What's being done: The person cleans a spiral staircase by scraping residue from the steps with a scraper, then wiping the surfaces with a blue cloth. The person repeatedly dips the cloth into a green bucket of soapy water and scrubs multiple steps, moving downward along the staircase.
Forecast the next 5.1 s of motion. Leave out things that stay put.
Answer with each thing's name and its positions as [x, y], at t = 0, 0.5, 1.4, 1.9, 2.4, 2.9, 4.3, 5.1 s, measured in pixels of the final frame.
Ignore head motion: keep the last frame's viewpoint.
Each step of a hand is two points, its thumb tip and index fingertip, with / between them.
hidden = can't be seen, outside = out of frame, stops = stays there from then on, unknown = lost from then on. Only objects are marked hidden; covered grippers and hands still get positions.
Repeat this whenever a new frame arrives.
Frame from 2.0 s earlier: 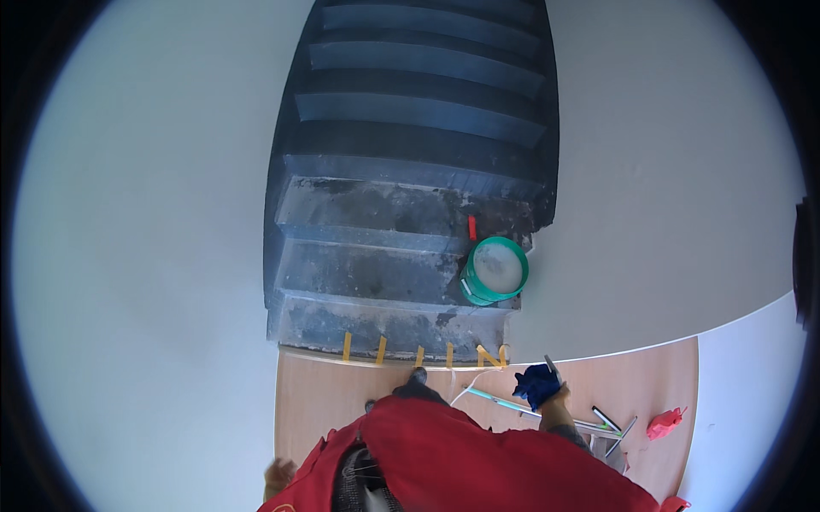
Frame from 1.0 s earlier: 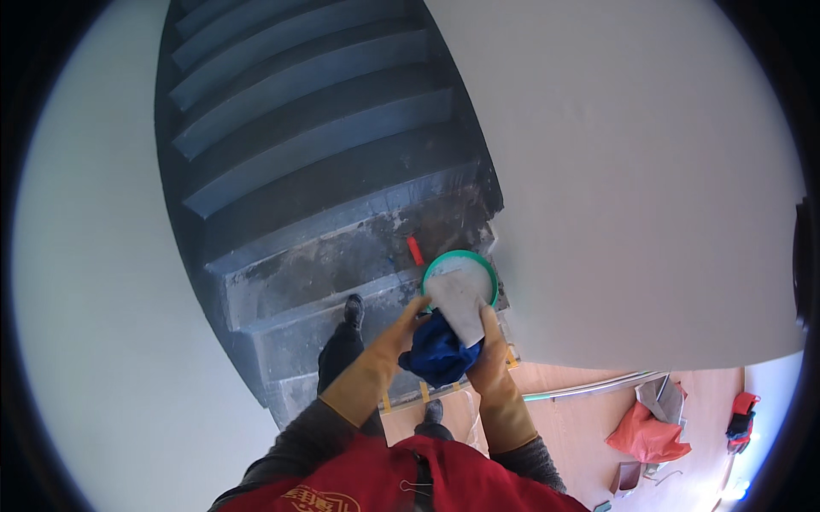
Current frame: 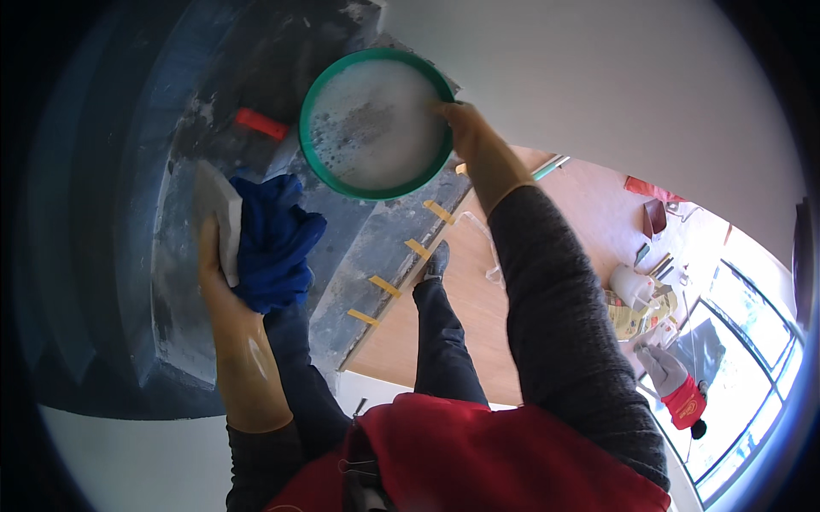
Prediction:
green bucket: [378, 124] [379, 125] [435, 229] [439, 235] [432, 236] stops
blue cloth: [274, 243] [256, 225] [263, 200] [305, 243] [346, 268] [392, 269] [457, 253] [437, 250]
gray square sponge pad: [219, 220] [195, 211] [195, 184] [235, 215] [272, 247] [323, 258] [214, 196] [233, 187]
left hand: [209, 218]/[245, 200] [192, 212]/[214, 189] [188, 176]/[227, 162] [234, 208]/[257, 194] [290, 225]/[307, 207] [340, 227]/[357, 210] [255, 201]/[240, 162] [246, 203]/[223, 163]
right hand: [427, 107]/[424, 112] [418, 179]/[409, 192] [492, 199]/[497, 220] [477, 226]/[473, 238] [468, 220]/[470, 232] [494, 243]/[502, 229] [476, 269]/[466, 248] [457, 254]/[466, 245]

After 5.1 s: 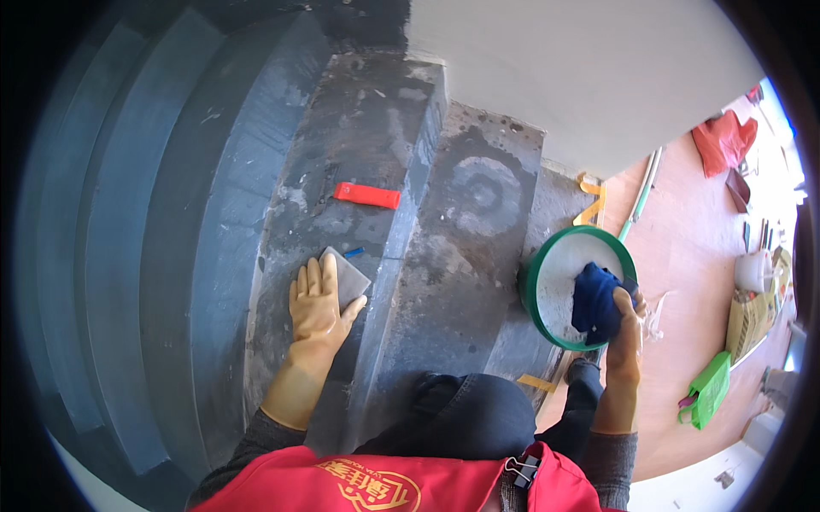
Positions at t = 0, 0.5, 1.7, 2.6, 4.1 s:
blue cloth: [597, 302] [572, 286] hidden [593, 284] [573, 285]
gray square sponge pad: [342, 278] [358, 301] hidden hidden hidden
left hand: [361, 304]/[325, 256] [445, 283]/[452, 250] [548, 279]/[545, 269] [591, 291]/[584, 281] [554, 286]/[564, 269]
right hand: [620, 294]/[623, 284] [566, 314]/[584, 285] [599, 310]/[595, 294] [589, 308]/[589, 288] [593, 296]/[592, 290]

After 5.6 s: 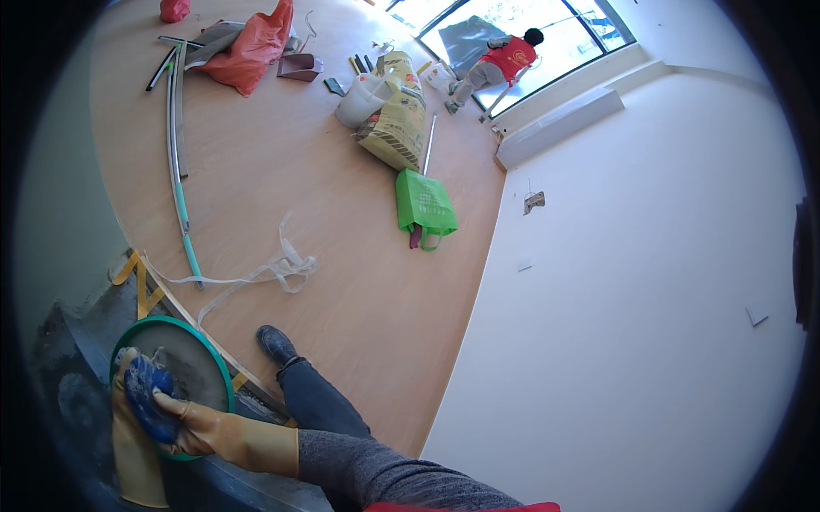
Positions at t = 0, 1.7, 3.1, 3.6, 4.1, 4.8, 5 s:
blue cloth: [150, 394] [144, 438] [100, 449] hidden hidden hidden hidden
left hand: [131, 352]/[148, 356] [173, 402]/[175, 391] [101, 462]/[88, 433] unknown
right hand: [156, 392]/[145, 397] [145, 437]/[136, 427] [113, 481]/[110, 436] unknown

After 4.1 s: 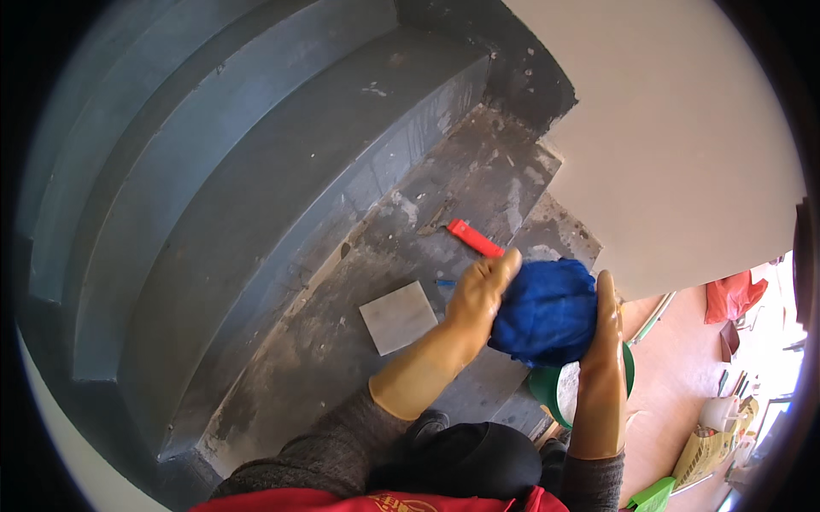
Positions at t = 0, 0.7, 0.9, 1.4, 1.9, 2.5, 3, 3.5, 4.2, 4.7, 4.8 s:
blue cloth: [545, 312] [575, 255] [588, 255] [571, 283] [615, 305] [200, 349] [368, 115] [455, 97] [312, 244] [458, 131] [475, 137]
left hand: [516, 252]/[528, 271] [584, 257]/[570, 180] [582, 282]/[569, 186] [525, 237]/[527, 182] [535, 287]/[556, 285] [192, 316]/[164, 292] [386, 74]/[358, 60] [472, 89]/[487, 74] [314, 253]/[322, 236] [462, 129]/[472, 109] [478, 124]/[485, 105]
right hand: [600, 285]/[579, 281] [603, 299]/[579, 289] [584, 302]/[577, 288] [612, 307]/[620, 283] [588, 274]/[585, 254] [574, 292]/[575, 275] [575, 332]/[582, 318] [575, 336]/[577, 324] [574, 333]/[576, 326] stops

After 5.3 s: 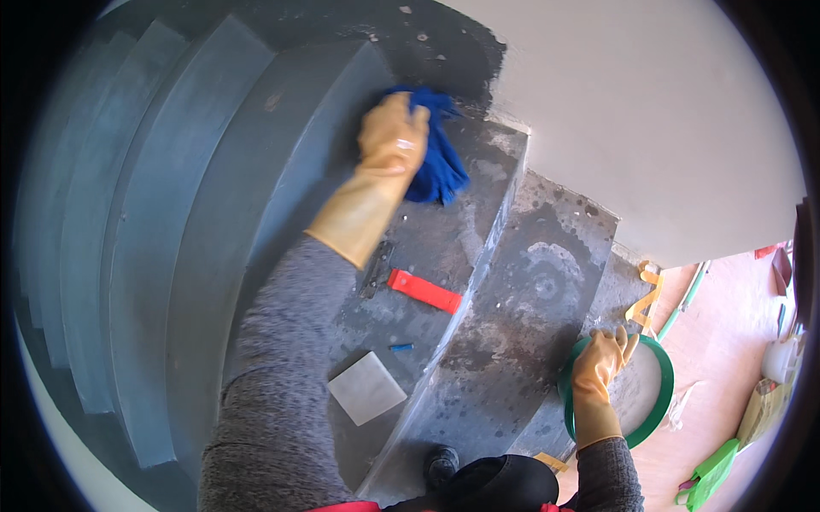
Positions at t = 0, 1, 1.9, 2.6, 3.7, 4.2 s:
blue cloth: [428, 146] [456, 168] [510, 185] [497, 187] [396, 214] [319, 391]
gray square sponge pad: [366, 389] [366, 389] [366, 389] [366, 389] [366, 389] [369, 440]
red-handled scraper: [423, 291] [423, 291] [423, 291] [423, 291] [536, 363] [536, 368]
left hand: [423, 110]/[404, 98] [454, 122]/[433, 104] [533, 174]/[541, 155] [516, 195]/[525, 162] [403, 198]/[374, 176] [323, 382]/[287, 365]
right hand: [593, 339]/[592, 337] [589, 342]/[591, 334] [588, 338]/[590, 335] [588, 339]/[590, 332] [533, 373]/[537, 350] [396, 439]/[360, 426]

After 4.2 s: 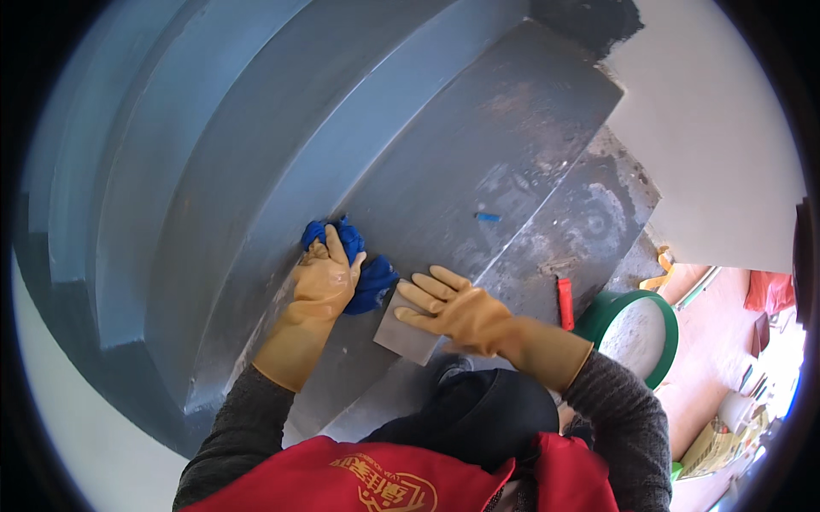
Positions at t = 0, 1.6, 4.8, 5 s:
blue cloth: [351, 264] [410, 295] [292, 421] [346, 374]
gray square sponge pad: [413, 323] [567, 304] hidden hidden
left hand: [357, 255]/[323, 227] [416, 343]/[452, 321] [296, 423]/[281, 415] [348, 371]/[309, 380]
right hand: [439, 328]/[407, 304] [577, 325]/[581, 303] unknown

